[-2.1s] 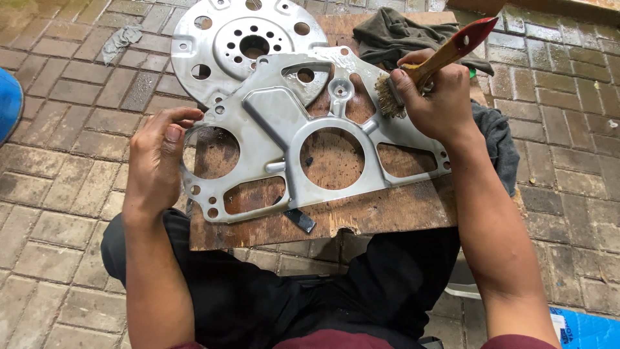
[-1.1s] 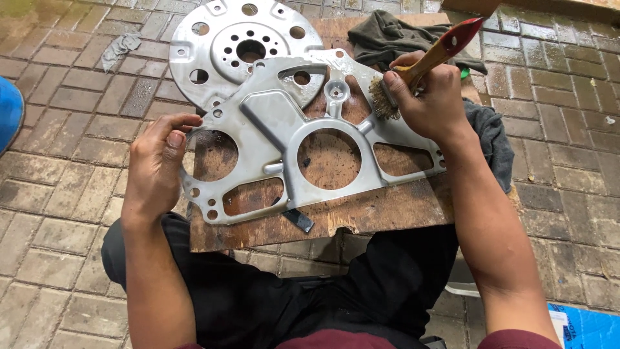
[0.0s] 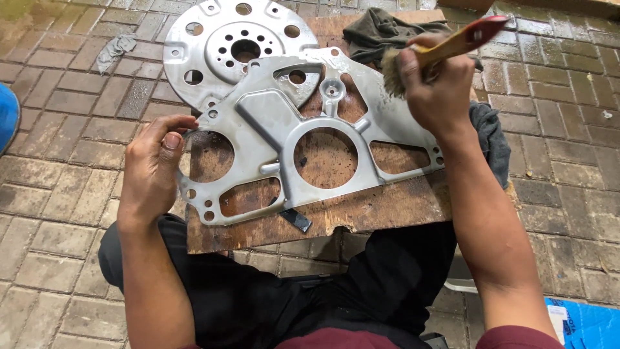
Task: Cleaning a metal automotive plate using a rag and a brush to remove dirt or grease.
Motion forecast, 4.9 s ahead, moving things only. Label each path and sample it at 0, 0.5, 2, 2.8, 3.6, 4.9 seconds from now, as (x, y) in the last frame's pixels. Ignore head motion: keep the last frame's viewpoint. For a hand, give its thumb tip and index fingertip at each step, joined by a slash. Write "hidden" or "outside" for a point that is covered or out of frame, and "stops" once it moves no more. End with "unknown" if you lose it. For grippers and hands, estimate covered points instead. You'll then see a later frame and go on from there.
wooden brush with red-tipped handle: (439, 54) (421, 57) (425, 59) (415, 59) (433, 53) (408, 71)
right hand: (402, 49)/(408, 45) (388, 69)/(393, 68) (389, 60)/(397, 47) (387, 74)/(394, 85) (407, 57)/(410, 71) (381, 86)/(390, 95)

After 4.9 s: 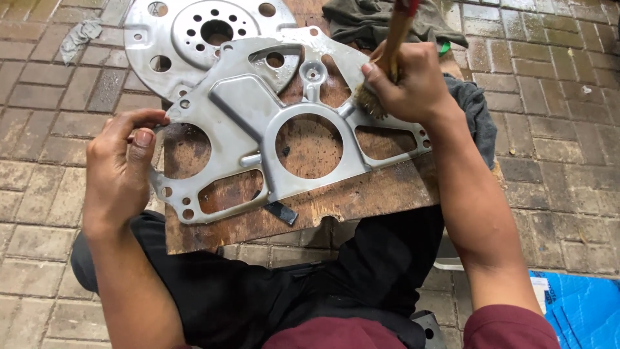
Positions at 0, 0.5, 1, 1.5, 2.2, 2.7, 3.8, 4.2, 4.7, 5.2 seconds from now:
wooden brush with red-tipped handle: (389, 50) (385, 53) (387, 56) (388, 50) (395, 47) (391, 48) (392, 44) (414, 36) (407, 36) (398, 37)
right hand: (363, 68)/(372, 77) (357, 66)/(376, 81) (363, 63)/(379, 77) (363, 58)/(378, 71) (367, 49)/(380, 56) (363, 54)/(374, 58) (364, 55)/(375, 61) (377, 34)/(381, 38) (371, 41)/(376, 42) (367, 43)/(373, 39)

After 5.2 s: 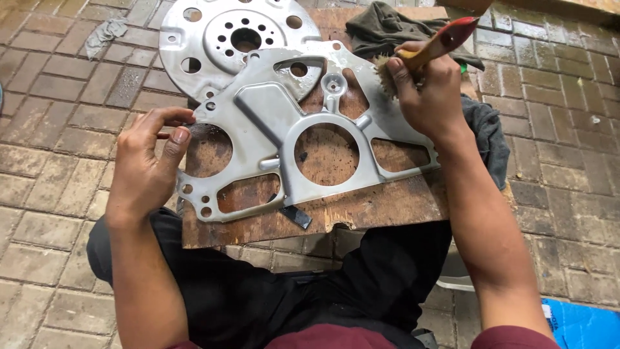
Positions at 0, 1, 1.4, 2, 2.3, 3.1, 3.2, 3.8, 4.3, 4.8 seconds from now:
left hand: (187, 130)/(195, 120) (189, 128)/(196, 116) (189, 129)/(195, 118) (190, 126)/(197, 118) (199, 137)/(195, 118) (181, 135)/(176, 112) (180, 135)/(175, 114) (182, 134)/(174, 116) stops
right hand: (392, 60)/(397, 57) (391, 59)/(394, 64) (390, 62)/(393, 65) (386, 65)/(391, 70) (391, 58)/(392, 60) (389, 57)/(390, 64) (383, 60)/(381, 78) (384, 63)/(387, 65) (392, 60)/(397, 66) (383, 69)/(386, 82)

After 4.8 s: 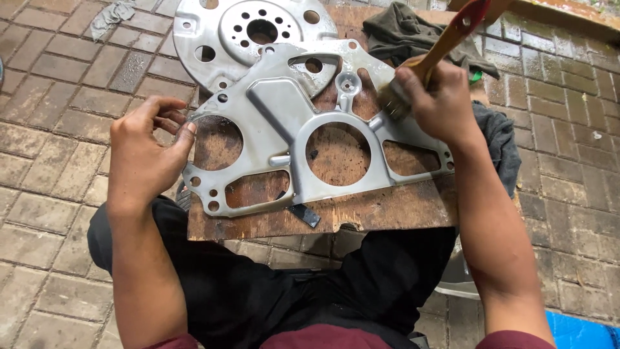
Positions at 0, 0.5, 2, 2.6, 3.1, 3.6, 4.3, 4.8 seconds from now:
wooden brush with red-tipped handle: (429, 63) (444, 55) (422, 71) (432, 66) (415, 75) (405, 84) (328, 85) (311, 84)
right hand: (400, 72)/(401, 85) (414, 58)/(419, 71) (385, 91)/(374, 90) (398, 78)/(393, 78) (380, 93)/(374, 87) (369, 103)/(362, 89) (301, 104)/(295, 87) (302, 92)/(291, 80)

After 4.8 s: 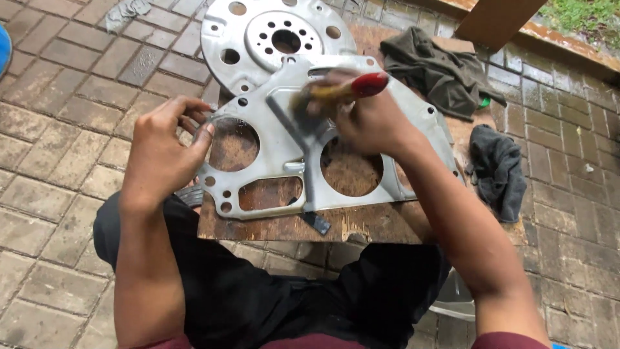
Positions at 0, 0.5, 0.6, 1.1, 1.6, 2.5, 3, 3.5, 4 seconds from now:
wooden brush with red-tipped handle: (335, 94) (350, 107) (356, 92) (350, 107) (372, 90) (526, 59) (432, 163) (458, 135) (554, 183)
triangular silver plate with cutouts: (325, 130) (323, 131) (323, 130) (323, 131) (326, 128) (332, 125) (344, 108) (339, 71) (461, 81)
left hand: (208, 127)/(210, 111) (210, 128)/(210, 110) (211, 127)/(212, 111) (210, 126)/(211, 111) (212, 131)/(208, 119) (208, 124)/(205, 116) (213, 81)/(206, 69) outside (415, 7)/(415, 5)
right hand: (326, 101)/(316, 89) (320, 131)/(313, 119) (329, 104)/(326, 84) (320, 128)/(314, 111) (343, 95)/(342, 75) (504, 42)/(499, 38) (430, 178)/(426, 186) (433, 163)/(412, 169) (509, 193)/(493, 195)

